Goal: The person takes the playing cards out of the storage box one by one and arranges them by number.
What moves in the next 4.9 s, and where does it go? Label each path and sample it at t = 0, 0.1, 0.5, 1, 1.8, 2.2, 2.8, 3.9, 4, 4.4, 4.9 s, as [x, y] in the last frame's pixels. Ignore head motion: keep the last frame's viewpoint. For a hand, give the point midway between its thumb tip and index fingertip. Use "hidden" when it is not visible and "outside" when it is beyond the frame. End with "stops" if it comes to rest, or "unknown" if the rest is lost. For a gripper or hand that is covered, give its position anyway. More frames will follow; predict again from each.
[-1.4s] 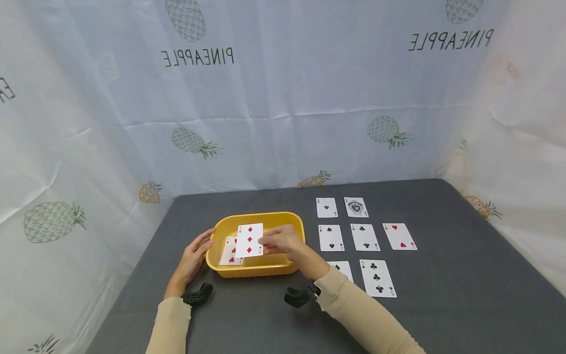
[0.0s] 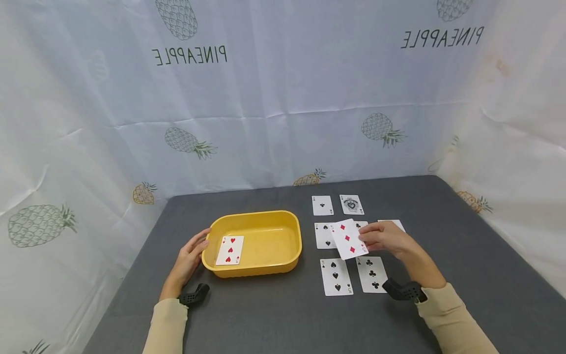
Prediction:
three of diamonds playing card: [348, 239] [356, 238] [385, 249] [405, 263] [412, 270] stops
right hand: [360, 239] [369, 238] [400, 252] [423, 266] [429, 279] [431, 280] [393, 259] [285, 237] [279, 237] [259, 240] [247, 245]

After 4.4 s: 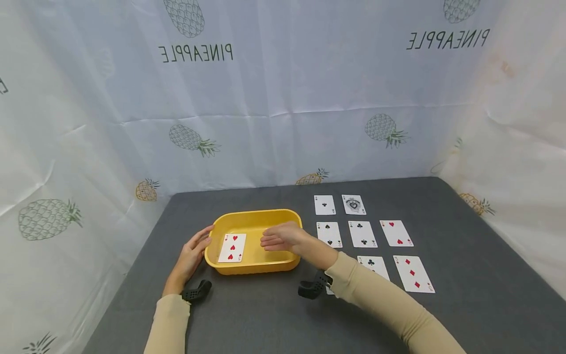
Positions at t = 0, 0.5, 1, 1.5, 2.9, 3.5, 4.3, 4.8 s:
three of hearts playing card: [233, 248] [233, 248] [233, 248] [231, 246] [231, 244] [242, 237] [269, 233] [299, 227]
right hand: [263, 238] [250, 243] [244, 240] [243, 240] [240, 243] [253, 237] [281, 231] [313, 228]

